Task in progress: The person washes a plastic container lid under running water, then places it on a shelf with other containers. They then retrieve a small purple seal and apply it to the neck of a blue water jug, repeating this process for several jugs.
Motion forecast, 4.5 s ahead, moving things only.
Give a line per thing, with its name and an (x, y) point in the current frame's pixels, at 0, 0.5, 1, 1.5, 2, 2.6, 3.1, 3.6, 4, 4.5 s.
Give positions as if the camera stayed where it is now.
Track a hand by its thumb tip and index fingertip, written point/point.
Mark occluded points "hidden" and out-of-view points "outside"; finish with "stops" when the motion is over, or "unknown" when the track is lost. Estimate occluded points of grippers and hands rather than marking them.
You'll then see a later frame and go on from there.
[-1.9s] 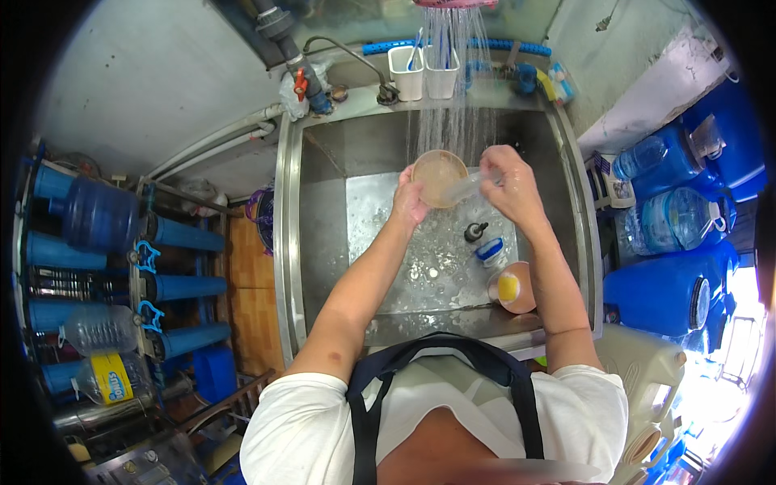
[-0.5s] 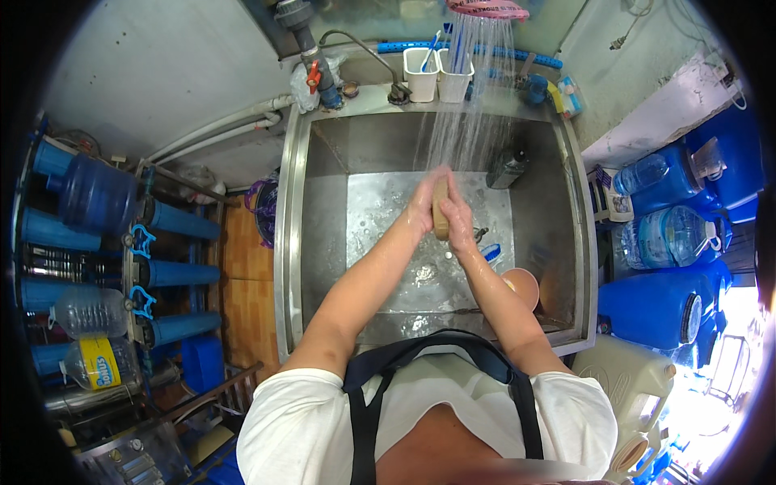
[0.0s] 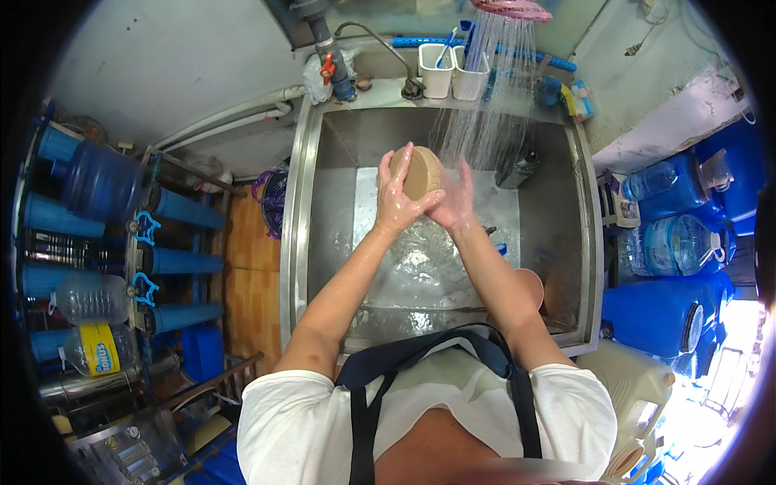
large beige screw lid: (417, 172) (378, 172) (457, 185) (440, 171) (455, 163) (456, 194) (447, 218) (491, 219) (486, 238) (489, 229)
clear plastic inner lid: hidden (428, 190) (480, 160) (477, 163) (474, 166) (482, 191) hidden hidden hidden hidden
left hand: (444, 199)/(415, 147) (366, 163)/(375, 150) (430, 165)/(471, 167) (411, 139)/(409, 141) (317, 62)/(338, 77) (451, 208)/(450, 145) (451, 250)/(444, 184) (510, 220)/(514, 160) (561, 78)/(552, 63) (536, 65)/(515, 47)
right hand: (459, 157)/(423, 153) (462, 177)/(438, 161) (473, 182)/(476, 140) (458, 157)/(447, 142) (436, 193)/(480, 141) (476, 201)/(477, 173) (478, 233)/(476, 223) (499, 223)/(494, 203) (494, 243)/(486, 232) (493, 239)/(487, 226)

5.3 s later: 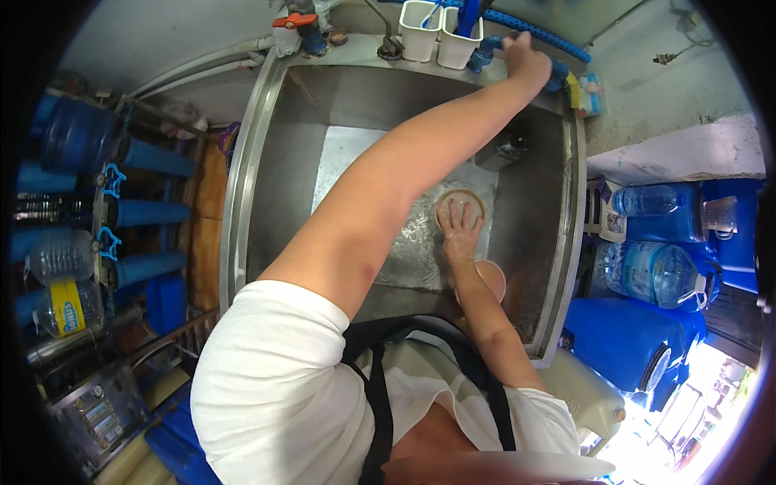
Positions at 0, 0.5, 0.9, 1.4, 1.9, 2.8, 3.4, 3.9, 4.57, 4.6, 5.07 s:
large beige screw lid: (460, 211) (457, 213) (458, 212) (439, 207) (389, 251) (348, 287) (473, 454) outside outside outside outside
left hand: (542, 55)/(527, 34) (541, 46)/(541, 33) (579, 86)/(572, 56) (439, 253)/(454, 158) (406, 287)/(408, 209) (361, 308)/(367, 255) (435, 396)/(462, 381) (474, 415)/(499, 419) (492, 416)/(507, 393) (498, 419)/(511, 391) unknown
right hand: (452, 228)/(441, 205) (462, 221)/(459, 205) (462, 217)/(462, 202) (487, 194)/(444, 174) (452, 220)/(392, 193) (418, 266)/(435, 239) (480, 417)/(511, 397) (572, 480)/(584, 476) (549, 467)/(584, 472) (547, 467)/(583, 473) (528, 469)/outside

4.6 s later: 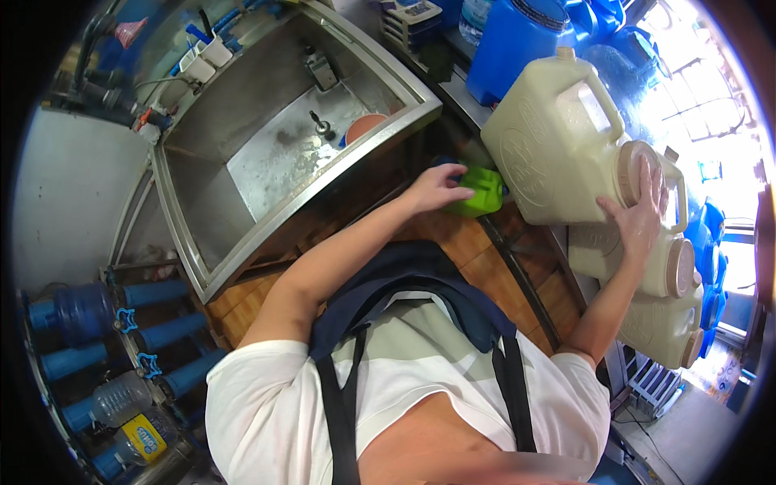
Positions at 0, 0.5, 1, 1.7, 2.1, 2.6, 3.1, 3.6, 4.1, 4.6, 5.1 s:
large beige screw lid: (638, 175) (627, 178) (627, 178) (627, 178) (627, 178) (619, 232) (638, 347) (568, 413) (596, 470) (606, 463) (657, 434)
beige water jug: (560, 143) (561, 146) (561, 149) (561, 158) (551, 154) (553, 161) (558, 280) (524, 373) (576, 419) (637, 455) (660, 448)
right hand: (607, 200)/(646, 158) (586, 219)/(655, 235) (523, 212)/(536, 223) (492, 203)/(493, 204) (501, 214)/(505, 212) (514, 247)/(524, 236) (508, 353)/(509, 353) (529, 385)/(523, 381) (543, 410)/(543, 402) (575, 429)/(591, 428) (616, 404)/(626, 412)

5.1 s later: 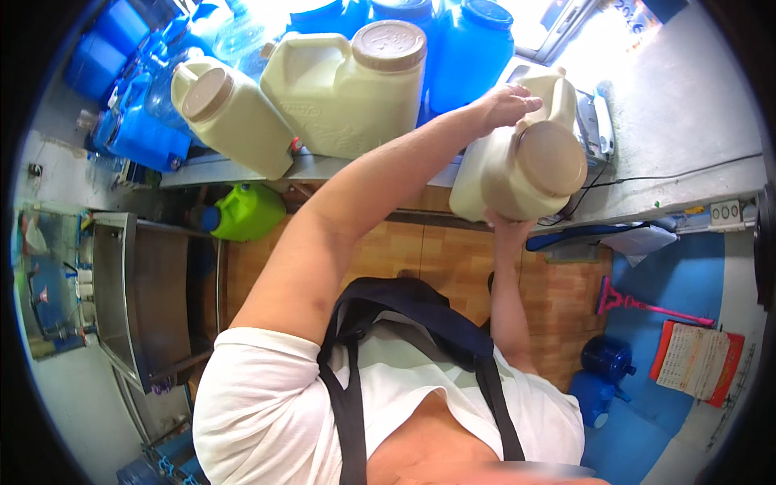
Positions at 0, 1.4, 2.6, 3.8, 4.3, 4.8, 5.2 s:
beige water jug: (515, 158) (254, 225) hidden hidden hidden hidden hidden
small beige cap: hidden hidden (92, 320) (101, 301) (99, 297) (105, 300) (116, 307)
purple plastic seal: hidden hidden hidden hidden (99, 297) (105, 300) (115, 301)
left hand: (539, 102)/(528, 101) (171, 384)/(169, 384) (123, 370)/(121, 376) (98, 300)/(101, 299) (97, 300)/(99, 299) (109, 300)/(107, 298) (122, 306)/(121, 308)
right hand: (489, 207)/(530, 198) (180, 246)/(178, 235) (101, 317)/(95, 316) (98, 297)/(100, 299) (101, 293)/(102, 292) (103, 294)/(103, 293) (112, 300)/(113, 297)

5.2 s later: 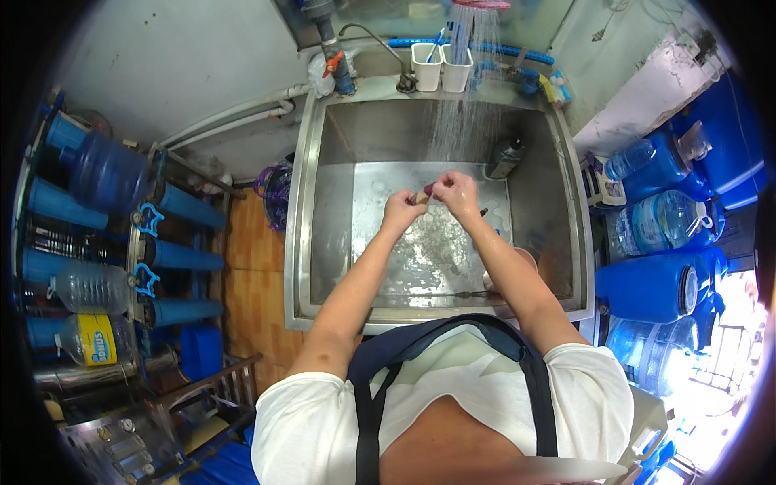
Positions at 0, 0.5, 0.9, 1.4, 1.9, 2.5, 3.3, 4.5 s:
small beige cap: (421, 196) (425, 212) (421, 207) (410, 208) (442, 171) (445, 146) hidden hidden
purple plastic seal: (429, 189) (432, 198) (425, 192) (373, 183) (319, 175) hidden hidden hidden
left hand: (423, 207)/(418, 203) (433, 215)/(427, 215) (429, 213)/(419, 214) (411, 200)/(421, 204) (305, 176)/(302, 168) (296, 113)/(293, 117) (349, 71)/(329, 80) (531, 91)/(522, 79)
right hand: (434, 186)/(438, 186) (442, 189)/(445, 193) (426, 193)/(424, 194) (424, 209)/(416, 190) (442, 170)/(441, 157) (459, 133)/(449, 130) (479, 218)/(476, 216) (485, 204)/(482, 201)

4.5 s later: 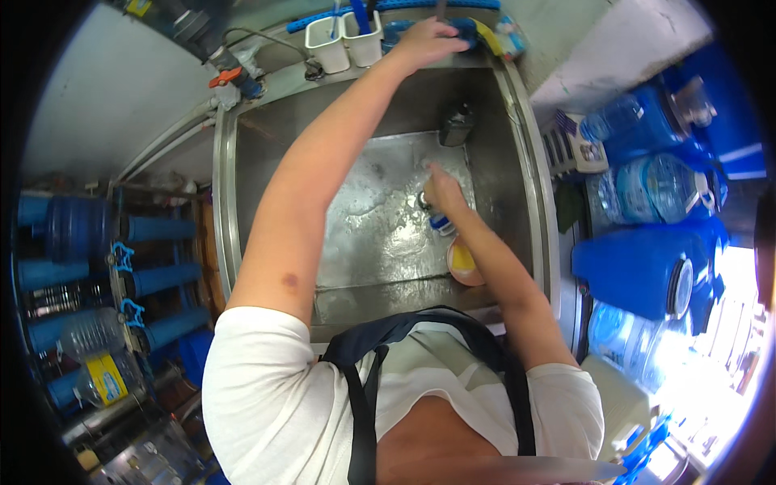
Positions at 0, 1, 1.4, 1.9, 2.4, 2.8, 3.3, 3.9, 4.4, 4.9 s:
small beige cap: hidden (508, 369) (525, 436) outside (657, 461) (637, 481) outside outside outside outside
left hand: (462, 48)/(453, 34) (503, 371)/(520, 348) (521, 442)/(533, 432) outside (650, 464)/(661, 458) (674, 391)/(682, 379) outside outside outside outside
right hand: (430, 186)/(428, 182) (496, 375)/(540, 366) (504, 445)/(536, 451) (488, 474)/(496, 474) outside (517, 483)/(520, 482) outside outside stops

